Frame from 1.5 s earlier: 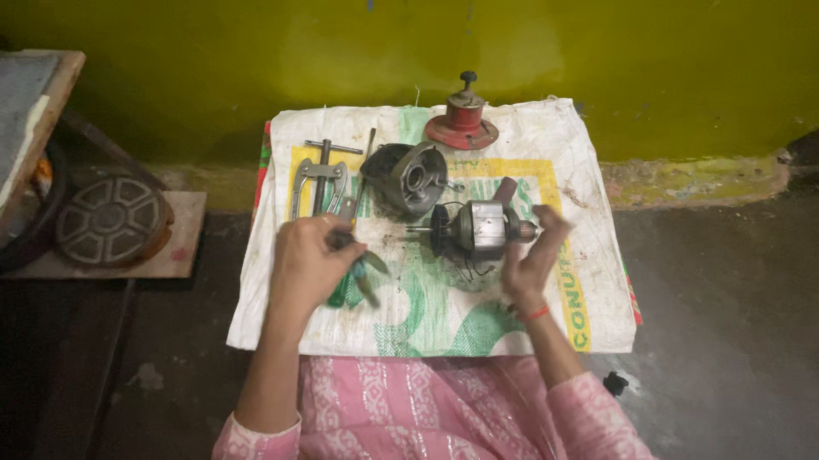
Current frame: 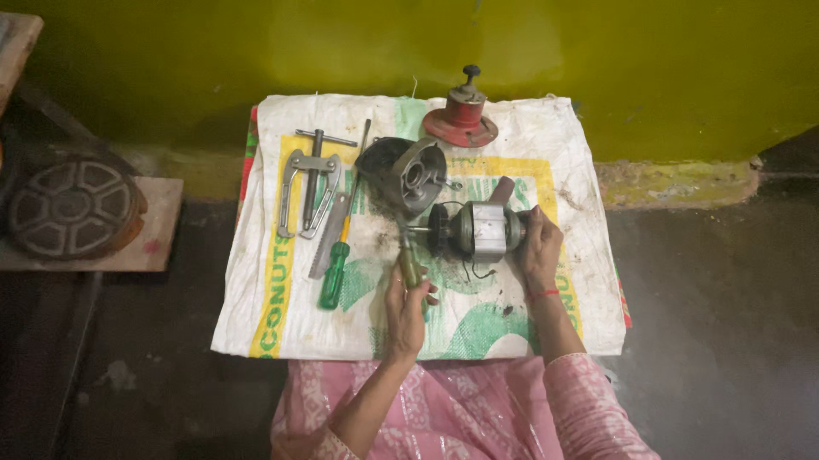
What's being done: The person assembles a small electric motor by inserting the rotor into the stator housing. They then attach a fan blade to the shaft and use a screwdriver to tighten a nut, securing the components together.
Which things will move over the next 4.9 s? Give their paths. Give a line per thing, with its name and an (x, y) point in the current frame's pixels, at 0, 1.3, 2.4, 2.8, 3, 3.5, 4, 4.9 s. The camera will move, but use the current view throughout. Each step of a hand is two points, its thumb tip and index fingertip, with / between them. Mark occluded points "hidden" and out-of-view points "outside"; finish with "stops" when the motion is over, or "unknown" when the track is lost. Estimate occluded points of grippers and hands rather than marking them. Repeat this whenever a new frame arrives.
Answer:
green-handled pliers: (409, 266) (413, 247) (414, 252) (401, 251) (421, 243) (421, 252) (408, 259) (408, 261)
left hand: (426, 282)/(416, 253) (426, 263)/(422, 239) (431, 273)/(421, 240) (421, 267)/(415, 241) (429, 264)/(429, 246) (430, 268)/(421, 241) (424, 278)/(414, 252) (428, 278)/(426, 262)

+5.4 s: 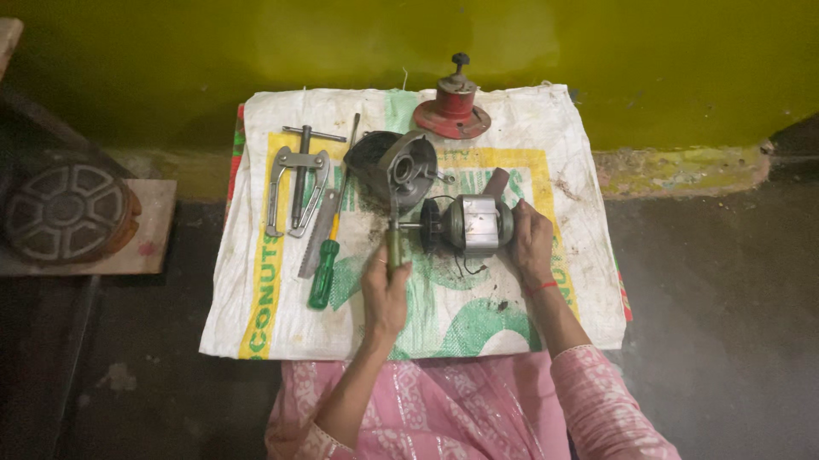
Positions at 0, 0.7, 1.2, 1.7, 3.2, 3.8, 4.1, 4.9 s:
green-handled pliers: (394, 243) (408, 241) (388, 250) (383, 258) (409, 256) (413, 269) (391, 275) (396, 275)
left hand: (405, 261)/(400, 236) (417, 261)/(414, 240) (400, 261)/(394, 236) (403, 270)/(380, 237) (409, 283)/(403, 244) (423, 288)/(406, 257) (410, 303)/(390, 264) (418, 306)/(394, 270)

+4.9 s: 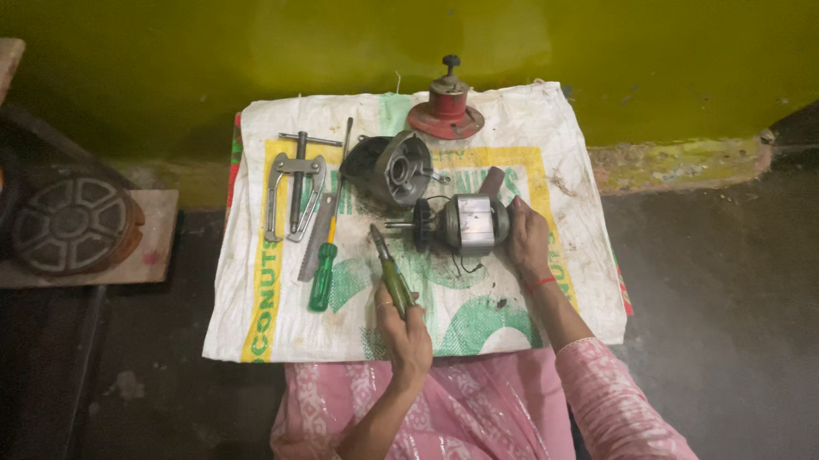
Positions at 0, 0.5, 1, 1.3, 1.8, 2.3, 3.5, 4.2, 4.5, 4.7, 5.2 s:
green-handled pliers: (393, 276) (394, 275) (398, 276) (399, 270) (367, 244) (357, 257) stops
motor rotor with black fan: (454, 224) (454, 223) (454, 223) (455, 225) (455, 224) (448, 225) (441, 222) stops
left hand: (415, 306)/(391, 271) (418, 306)/(393, 275) (418, 299)/(400, 258) (417, 297)/(399, 267) (383, 273)/(355, 242) (447, 257)/(413, 201) (430, 241)/(403, 204) stops
right hand: (519, 201)/(509, 214) (519, 199)/(509, 215) (519, 200)/(509, 218) (519, 198)/(510, 216) (523, 198)/(509, 212) (530, 200)/(515, 200) (448, 253)/(478, 199) (446, 260)/(486, 198) (507, 217)/(513, 184) (471, 258)/(477, 196) (470, 253)/(445, 185)

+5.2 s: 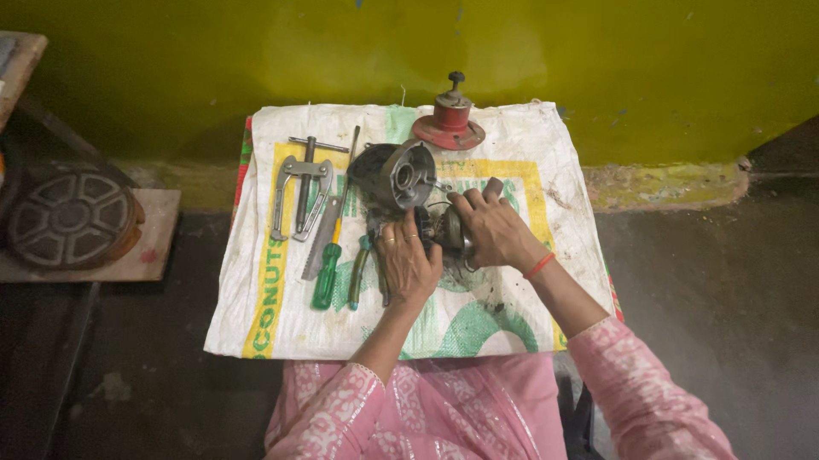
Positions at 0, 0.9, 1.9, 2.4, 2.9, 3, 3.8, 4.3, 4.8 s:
motor rotor with black fan: (443, 230) (447, 231) (430, 246) (432, 235) (412, 267) (416, 271) stops
left hand: (436, 245)/(408, 208) (451, 260)/(433, 204) (417, 270)/(405, 225) (415, 253)/(411, 203) (414, 310)/(387, 256) (423, 318)/(392, 263) (427, 292)/(396, 264) stops
right hand: (475, 261)/(455, 193) (478, 254)/(449, 201) (485, 254)/(457, 202) (476, 253)/(454, 192) (476, 258)/(452, 188) (479, 258)/(454, 189) (460, 207)/(485, 190) (456, 218)/(466, 207) (450, 227)/(467, 203)

